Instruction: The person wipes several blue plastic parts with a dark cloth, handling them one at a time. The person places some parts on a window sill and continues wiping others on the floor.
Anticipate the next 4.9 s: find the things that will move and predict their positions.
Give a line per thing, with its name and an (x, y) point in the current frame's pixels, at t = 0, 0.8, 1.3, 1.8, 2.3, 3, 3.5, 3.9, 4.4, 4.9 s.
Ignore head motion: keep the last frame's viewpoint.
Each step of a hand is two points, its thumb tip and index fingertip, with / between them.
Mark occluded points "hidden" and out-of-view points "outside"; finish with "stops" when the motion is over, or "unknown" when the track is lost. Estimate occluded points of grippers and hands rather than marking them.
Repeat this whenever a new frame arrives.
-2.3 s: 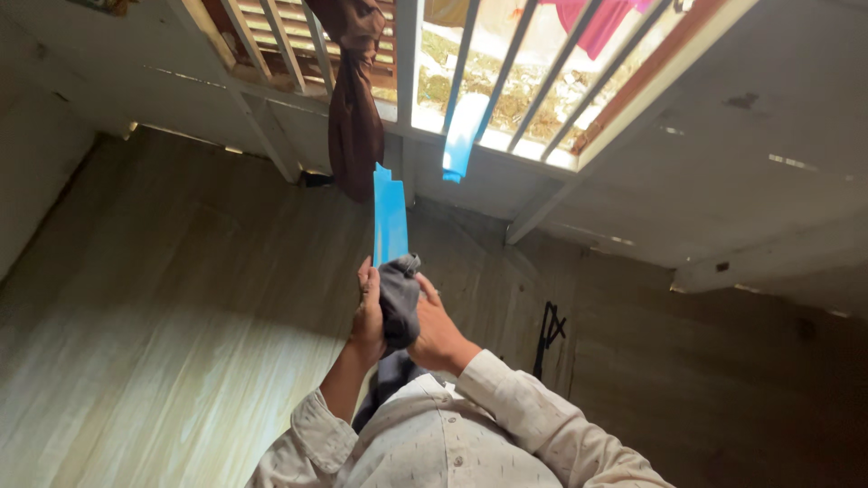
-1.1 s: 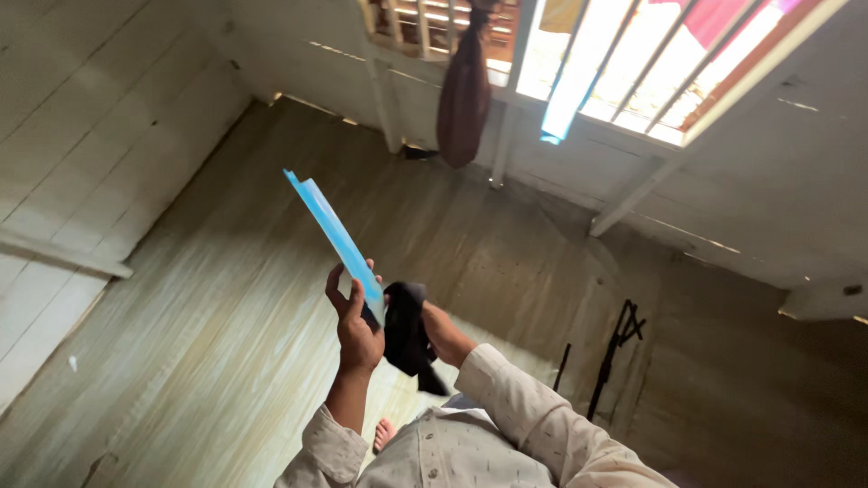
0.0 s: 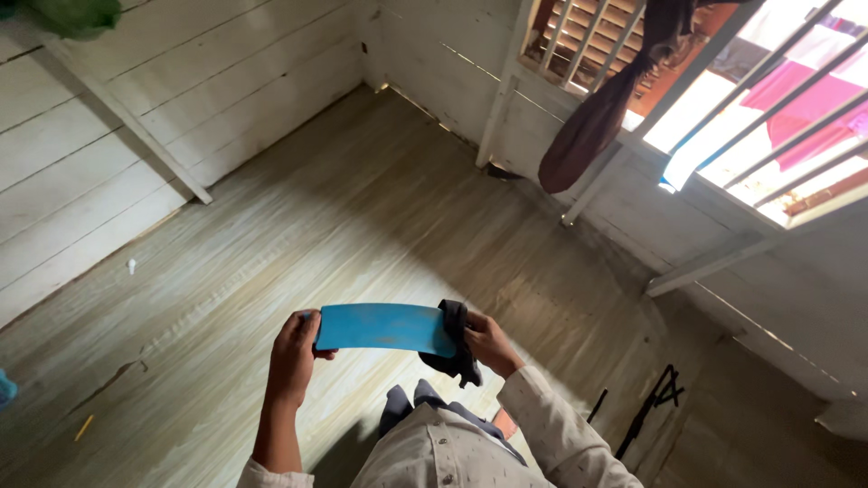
curved blue plastic blade: (387, 328) (311, 333) (360, 316) (376, 327) (376, 319) (322, 345) (291, 383) (288, 363) (269, 341) (309, 300)
dark cloth: (456, 346) (513, 293) (460, 319) (414, 299) (438, 280) (438, 296) (337, 346) (343, 334) (389, 297) (333, 342)
left hand: (311, 312)/(326, 319) (273, 351)/(276, 352) (337, 341)/(334, 332) (380, 358)/(367, 356) (357, 370)/(348, 366) (320, 382)/(312, 382) (308, 375)/(297, 372) (277, 377)/(271, 371) (225, 382)/(213, 386) (290, 350)/(279, 363)
right hand: (457, 323)/(450, 322) (556, 257)/(524, 268) (477, 310)/(469, 308) (398, 338)/(396, 336) (428, 286)/(432, 280) (456, 278)/(441, 286) (334, 365)/(316, 346) (347, 341)/(328, 329) (394, 296)/(388, 289) (342, 332)/(335, 326)

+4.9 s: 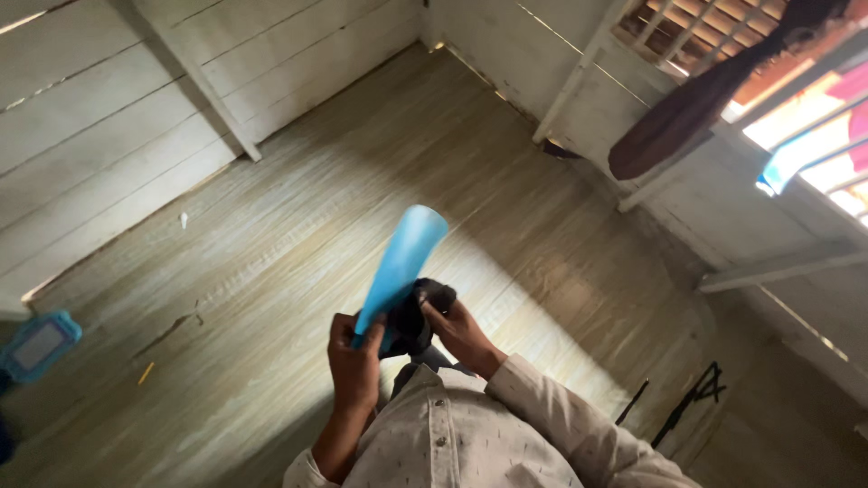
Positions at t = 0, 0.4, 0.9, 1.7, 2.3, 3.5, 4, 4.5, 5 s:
curved blue plastic blade: (397, 271) (420, 305) (414, 320) (419, 317) (403, 297) (426, 269) (428, 338) (328, 283) (286, 263)
dark cloth: (418, 314) (457, 302) (470, 301) (484, 308) (422, 332) (415, 327) (467, 280) (370, 331) (326, 297)
left hand: (378, 318)/(367, 330) (401, 343)/(392, 317) (391, 355)/(389, 327) (414, 363)/(375, 314) (366, 325)/(401, 338) (378, 323)/(412, 335) (408, 359)/(418, 341) (328, 334)/(365, 326) (308, 323)/(328, 317)
right hand: (428, 306)/(419, 299) (472, 282)/(459, 274) (476, 281)/(472, 283) (498, 275)/(489, 281) (439, 323)/(431, 314) (412, 329)/(402, 312) (469, 253)/(466, 237) (367, 331)/(349, 314) (318, 303)/(297, 281)

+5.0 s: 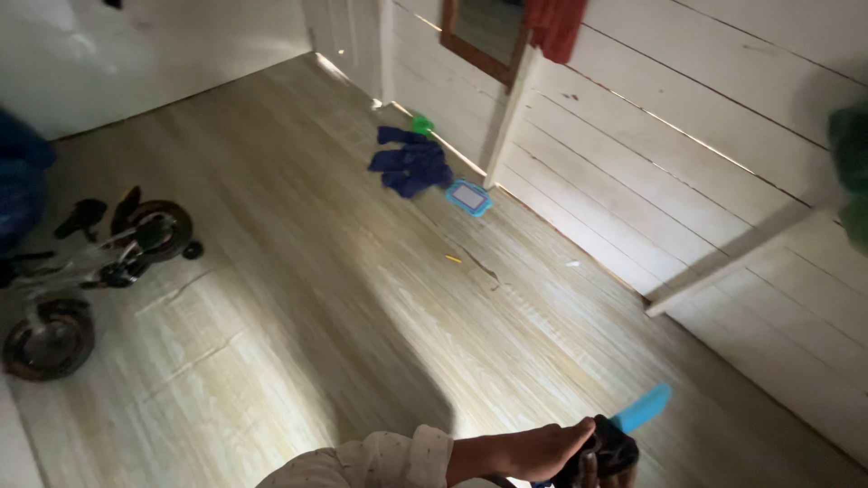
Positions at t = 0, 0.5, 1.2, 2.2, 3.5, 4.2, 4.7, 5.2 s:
curved blue plastic blade: (637, 412) (705, 460) outside (624, 431) outside outside outside outside
dark cloth: (601, 449) (614, 449) outside outside outside outside outside outside
left hand: (583, 438)/(578, 449) (599, 453)/outside outside (581, 458)/(587, 447) outside outside/(563, 481) outside/(565, 482) outside
right hand: (594, 440)/(613, 417) (597, 441)/(606, 438) outside outside outside outside outside outside

